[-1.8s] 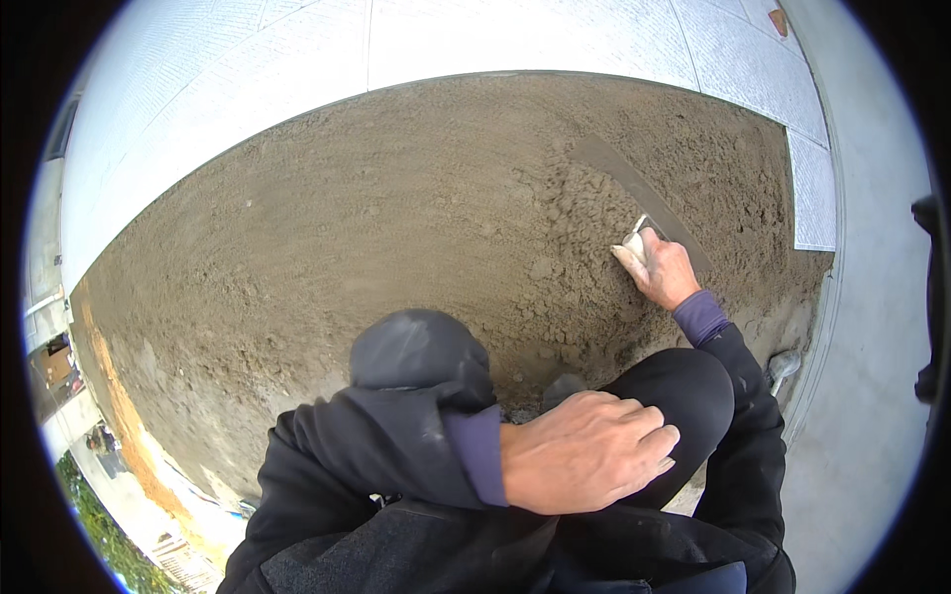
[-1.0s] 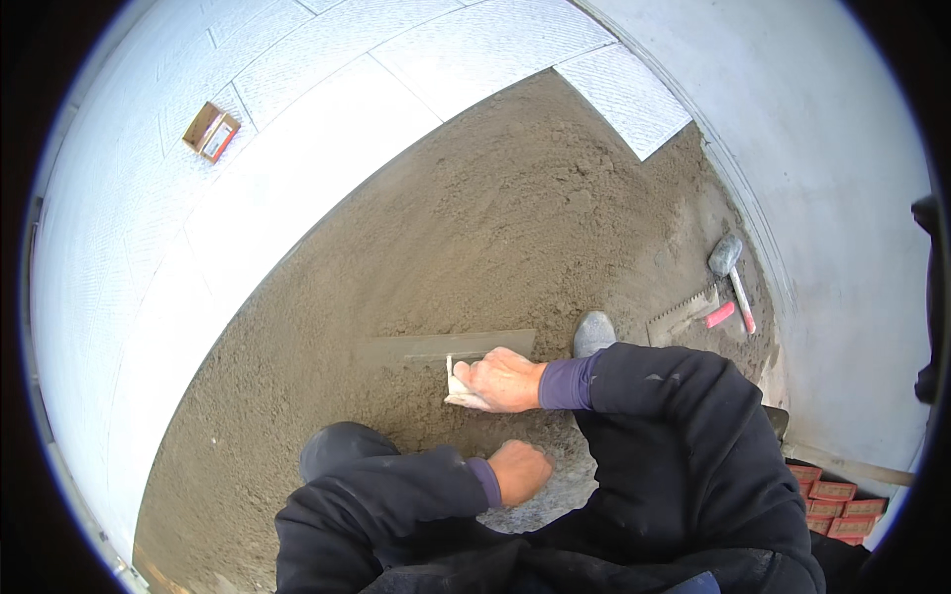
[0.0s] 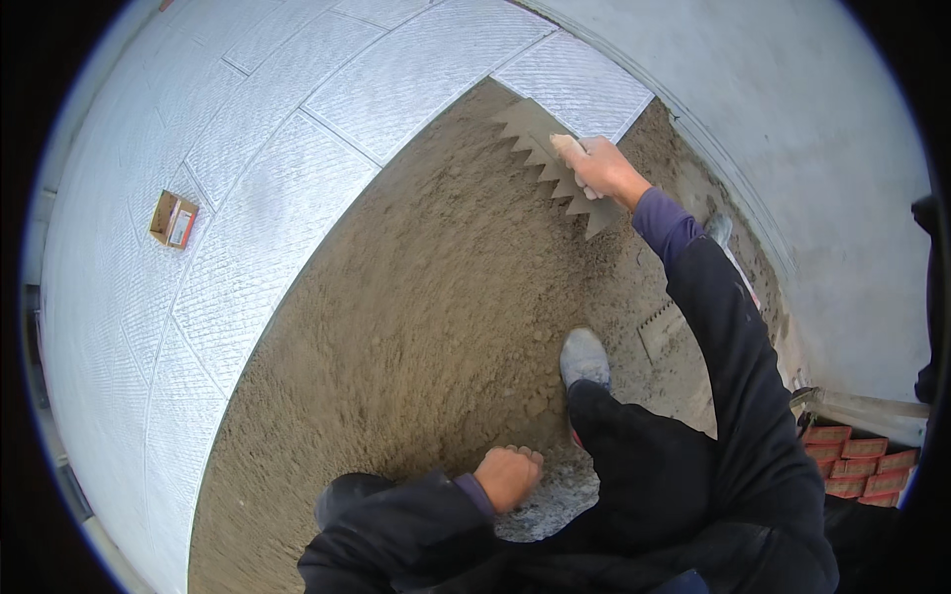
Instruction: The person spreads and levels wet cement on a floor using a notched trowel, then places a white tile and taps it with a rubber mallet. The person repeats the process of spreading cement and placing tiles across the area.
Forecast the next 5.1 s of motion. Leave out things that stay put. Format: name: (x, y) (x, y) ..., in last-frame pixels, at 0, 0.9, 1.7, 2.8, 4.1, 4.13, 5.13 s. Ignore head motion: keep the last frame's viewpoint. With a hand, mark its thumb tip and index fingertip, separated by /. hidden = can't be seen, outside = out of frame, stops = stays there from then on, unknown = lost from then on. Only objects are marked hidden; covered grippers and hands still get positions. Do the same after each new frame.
large-toothed notched trowel with cream handle: (562, 160) (605, 172) (578, 186) (453, 208) (635, 319) stops
rubber mallet with white and red handle: (727, 249) (727, 249) (727, 249) (727, 249) (728, 255) (727, 257) (665, 178)
left hand: (537, 478)/(526, 467) (537, 483)/(527, 472) (536, 487)/(529, 476) (535, 485)/(532, 475) (401, 198)/(377, 166) (400, 199)/(376, 166) (409, 192)/(375, 165)
right hand: (554, 142)/(574, 173) (597, 134)/(618, 167) (579, 206)/(606, 205) (439, 182)/(465, 212) (723, 274)/(729, 276) (727, 271)/(733, 271) (664, 179)/(673, 200)

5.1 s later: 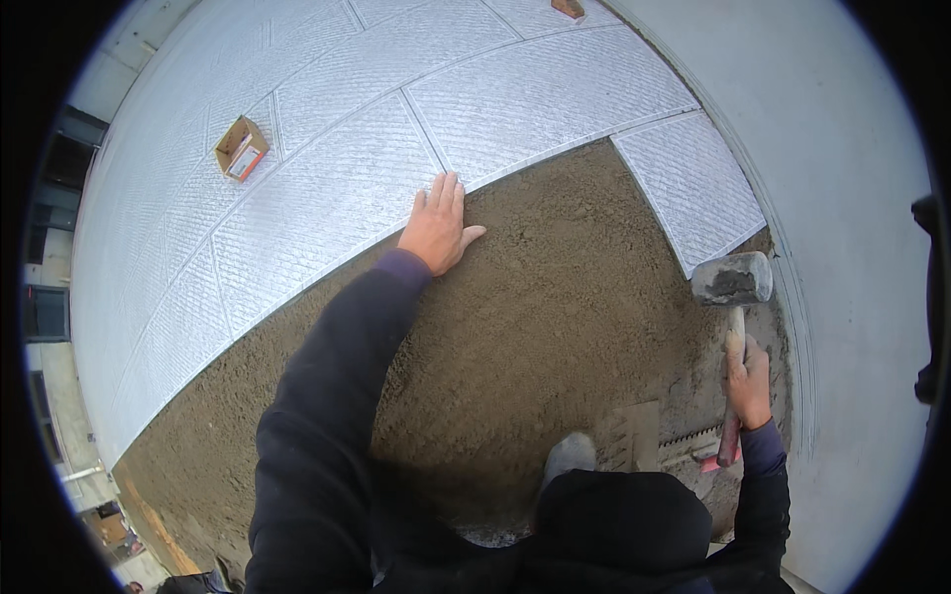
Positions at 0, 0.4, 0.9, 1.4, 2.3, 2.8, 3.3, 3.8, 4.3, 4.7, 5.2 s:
rubber mallet with white and red handle: (736, 327) (575, 108) (571, 126) (596, 124) (593, 137) (643, 164) (712, 192) (716, 172) (719, 178) (728, 210) (763, 363)
right hand: (734, 332)/(732, 352) (570, 115)/(585, 131) (563, 128)/(570, 124) (589, 130)/(590, 110) (585, 139)/(584, 122) (634, 165)/(636, 165) (704, 199)/(708, 203) (703, 176)/(705, 187) (707, 182)/(710, 197) (719, 221)/(719, 226) (750, 364)/(744, 377)

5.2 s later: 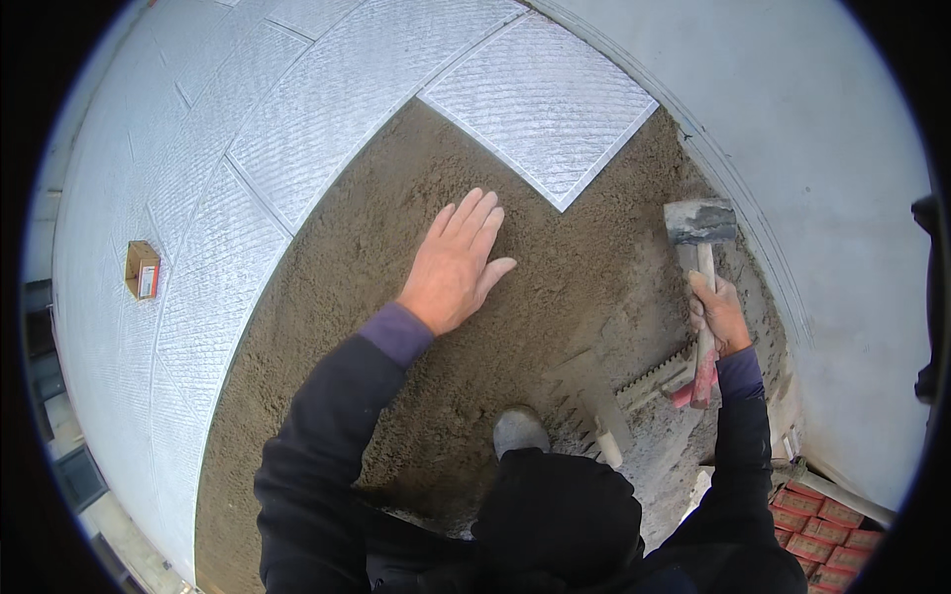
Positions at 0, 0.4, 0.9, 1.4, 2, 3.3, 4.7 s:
large-toothed notched trowel with cream handle: (599, 422) (599, 422) (588, 367) (538, 205) (324, 422) (285, 450) (332, 526)
rubber mallet with white and red handle: (704, 273) (727, 336) stops
left hand: (502, 265)/(489, 212) (341, 470)/(316, 441) (389, 558)/(369, 531) (372, 584)/(353, 563) (401, 593)/(385, 580) (409, 585)/(395, 574) (417, 586)/(403, 575)
right hand: (694, 275)/(693, 289) (670, 365)/(687, 356) (588, 435)/(604, 424) (541, 244)/(567, 235) (355, 444)/(363, 430) (321, 454)/(310, 449) (309, 507)/(331, 504)

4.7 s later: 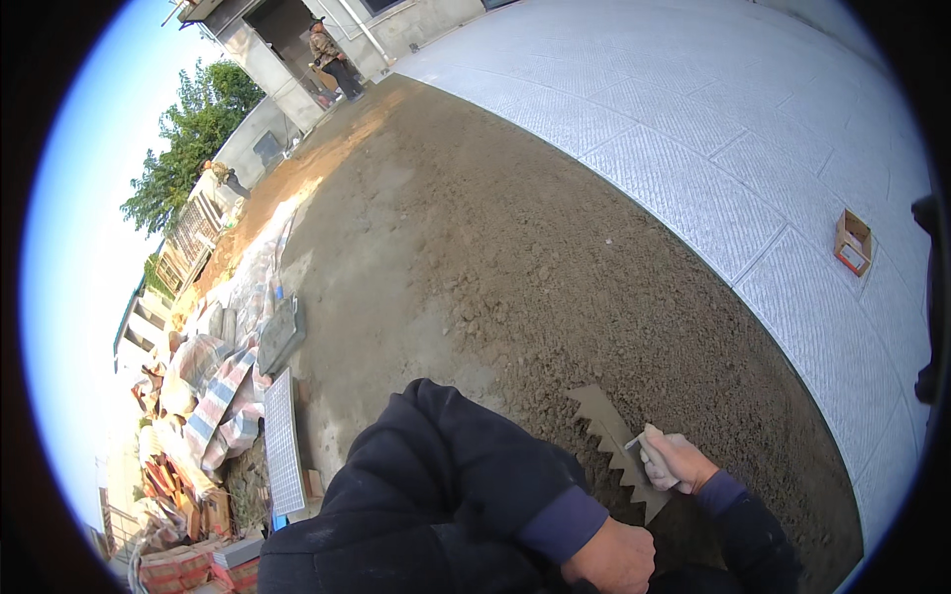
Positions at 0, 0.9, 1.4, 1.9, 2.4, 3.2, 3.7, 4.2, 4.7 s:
large-toothed notched trowel with cream handle: (624, 448) (628, 452) (636, 458) (700, 418) (737, 353) (789, 500) (814, 527) (806, 541) (805, 520)
left hand: (584, 593)/(613, 589) outside outside outside outside/(599, 587) (672, 568)/(672, 547) (684, 551)/(684, 530) stops
right hand: (653, 425)/(650, 456) (647, 450)/(642, 474) (644, 460)/(646, 479) (705, 408)/(695, 431) (737, 333)/(737, 368) (798, 499)/(776, 520) (809, 529)/(801, 542) (800, 536)/(788, 549) (806, 517)/(793, 528)

